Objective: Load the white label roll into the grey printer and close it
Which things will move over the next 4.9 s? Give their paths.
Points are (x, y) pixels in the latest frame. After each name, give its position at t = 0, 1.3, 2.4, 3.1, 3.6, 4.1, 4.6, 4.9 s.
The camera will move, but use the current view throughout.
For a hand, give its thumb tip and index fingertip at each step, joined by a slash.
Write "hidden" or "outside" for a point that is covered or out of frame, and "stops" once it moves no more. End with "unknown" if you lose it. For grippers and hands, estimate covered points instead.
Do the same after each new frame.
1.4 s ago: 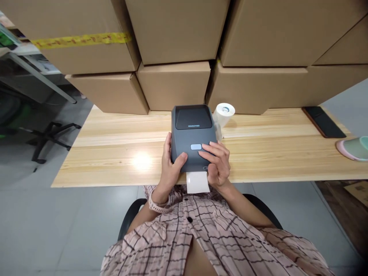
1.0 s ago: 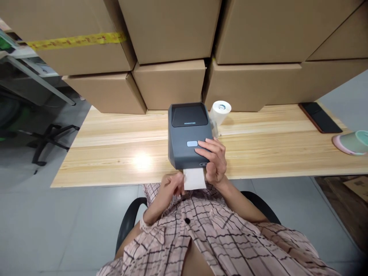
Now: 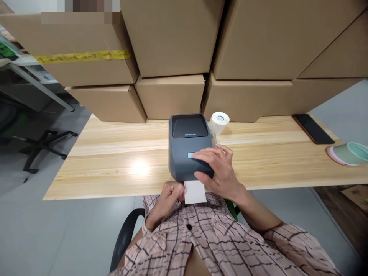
grey label printer with hinged lid: (190, 146) (191, 141) (190, 139) (190, 140) (188, 129) (189, 132) stops
large white label roll: (219, 123) (219, 123) (219, 123) (217, 123) (184, 139) (184, 141) (188, 140) (188, 140)
small white paper roll: hidden (188, 145) (238, 145) (235, 142) stops
left hand: (183, 186)/(179, 205) (181, 144)/(173, 122) (176, 145)/(165, 122) (175, 145)/(166, 123) (174, 147)/(166, 122) (174, 147)/(166, 122) (174, 147)/(170, 123) (175, 146)/(171, 123)
right hand: (195, 175)/(193, 159) (194, 133)/(188, 129) (237, 151)/(230, 144) (215, 130)/(213, 116) (190, 151)/(179, 134) (182, 152)/(178, 140) (196, 175)/(184, 168) (198, 174)/(187, 170)

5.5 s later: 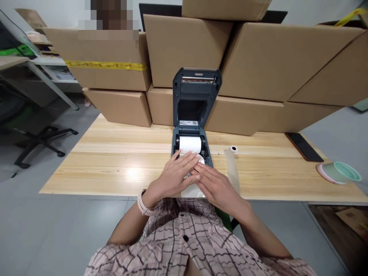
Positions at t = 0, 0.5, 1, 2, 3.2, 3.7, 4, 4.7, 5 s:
grey label printer with hinged lid: (191, 136) (191, 136) (191, 136) (185, 134) (192, 151) (193, 151) (193, 151) (193, 150) (198, 144)
left hand: (199, 179)/(204, 160) (201, 178)/(202, 164) (203, 176)/(201, 161) (194, 190)/(204, 177) (182, 164)/(172, 144) (189, 194)/(195, 192) (186, 192)/(194, 194) (178, 179)/(168, 158) (171, 166)/(169, 142)
right hand: (197, 182)/(186, 169) (200, 194)/(190, 181) (194, 201)/(189, 182) (234, 56)/(205, 70) (204, 171)/(199, 151) (204, 171)/(193, 158) (195, 172)/(192, 161) (212, 182)/(213, 151) (226, 177)/(221, 137)

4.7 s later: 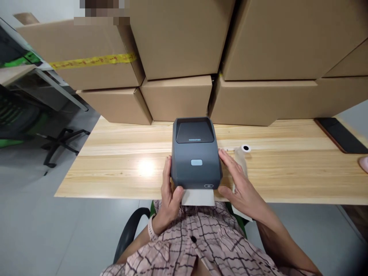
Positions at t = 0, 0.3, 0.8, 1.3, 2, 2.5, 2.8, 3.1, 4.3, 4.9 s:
grey label printer with hinged lid: (195, 153) (198, 148) (194, 136) (194, 135) (195, 140) (195, 140) (195, 139) (195, 141) (195, 138) (194, 138)
large white label roll: (193, 144) (193, 144) (193, 144) (191, 143) (245, 121) (226, 127) stops
small white paper roll: (245, 150) (245, 150) (245, 150) (245, 150) (245, 150) (245, 150) (245, 150) (247, 148) (192, 145) (192, 145)
left hand: (179, 185)/(168, 161) (168, 175)/(165, 146) (184, 148)/(175, 126) (177, 152)/(175, 132) (177, 153)/(175, 132) (176, 152)/(175, 132) (177, 152)/(175, 132) (177, 152)/(175, 132) (181, 150)/(175, 132) (182, 149)/(176, 132)
right hand: (217, 189)/(219, 152) (233, 190)/(227, 137) (203, 85)/(222, 38) (186, 149)/(177, 123) (240, 133)/(230, 97) (226, 131)/(223, 112) (248, 153)/(238, 139) (247, 160)/(229, 151) (196, 179)/(191, 167) (195, 182)/(189, 169)

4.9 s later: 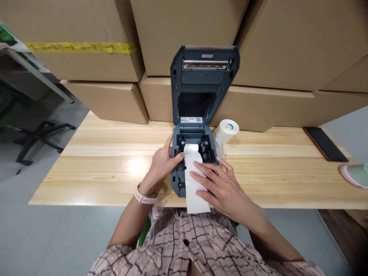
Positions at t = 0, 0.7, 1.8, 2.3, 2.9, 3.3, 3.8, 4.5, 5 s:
grey label printer with hinged lid: (194, 141) (194, 141) (195, 142) (200, 165) (199, 159) (199, 161) (198, 159) (198, 145) (197, 141)
left hand: (182, 152)/(176, 134) (183, 152)/(176, 134) (176, 147)/(173, 137) (178, 187)/(185, 158) (179, 196)/(188, 177) (189, 200)/(194, 204) (184, 217)/(190, 207) (186, 145)/(177, 127) (189, 153)/(176, 126)
right hand: (196, 190)/(190, 175) (199, 193)/(193, 187) (226, 43)/(207, 54) (223, 195)/(201, 176) (218, 190)/(198, 177) (215, 191)/(201, 179) (199, 192)/(196, 177) (241, 54)/(226, 23) (195, 140)/(192, 143)

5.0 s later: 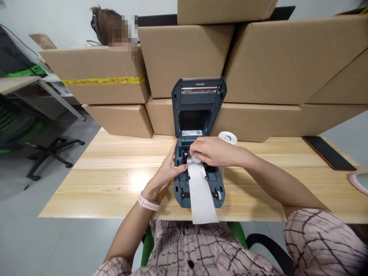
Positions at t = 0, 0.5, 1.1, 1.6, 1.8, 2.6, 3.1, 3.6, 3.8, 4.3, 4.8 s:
large white label roll: (227, 140) (227, 140) (227, 140) (227, 140) (224, 142) (192, 157) stops
small white paper roll: (194, 159) (191, 158) (256, 154) (248, 157) stops
left hand: (190, 164)/(178, 139) (181, 167)/(174, 136) (183, 165)/(178, 138) (183, 165)/(178, 139) (183, 165)/(177, 138) (182, 167)/(179, 138) (182, 167)/(180, 139) (181, 166)/(180, 141) (181, 166)/(181, 140) (186, 162)/(181, 141) (204, 207)/(208, 180)
right hand: (195, 152)/(193, 155) (196, 161)/(187, 162) (251, 160)/(250, 152) (241, 152)/(234, 134) (224, 151)/(218, 135) (192, 169)/(189, 155) (200, 196)/(188, 182) (189, 226)/(188, 190) (191, 233)/(185, 190) (195, 237)/(187, 192) (231, 60)/(217, 60)

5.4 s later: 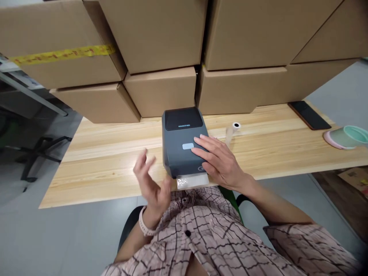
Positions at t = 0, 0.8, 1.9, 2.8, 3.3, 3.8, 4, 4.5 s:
grey label printer with hinged lid: (185, 142) (185, 143) (185, 144) (183, 126) (184, 126) (184, 129) (184, 132) (185, 133)
large white label roll: (183, 135) (183, 135) (183, 135) (183, 135) (181, 135) (198, 128) (230, 109) (217, 118)
left hand: (166, 183)/(161, 170) (170, 166)/(157, 152) (174, 177)/(161, 156) (172, 139)/(165, 124) (169, 144)/(168, 130) stops
right hand: (202, 163)/(189, 151) (198, 171)/(191, 150) (200, 173)/(209, 144) (185, 58)/(195, 2) (178, 144)/(163, 122) (200, 140)/(177, 108) (225, 117)/(218, 83) (217, 120)/(217, 100)

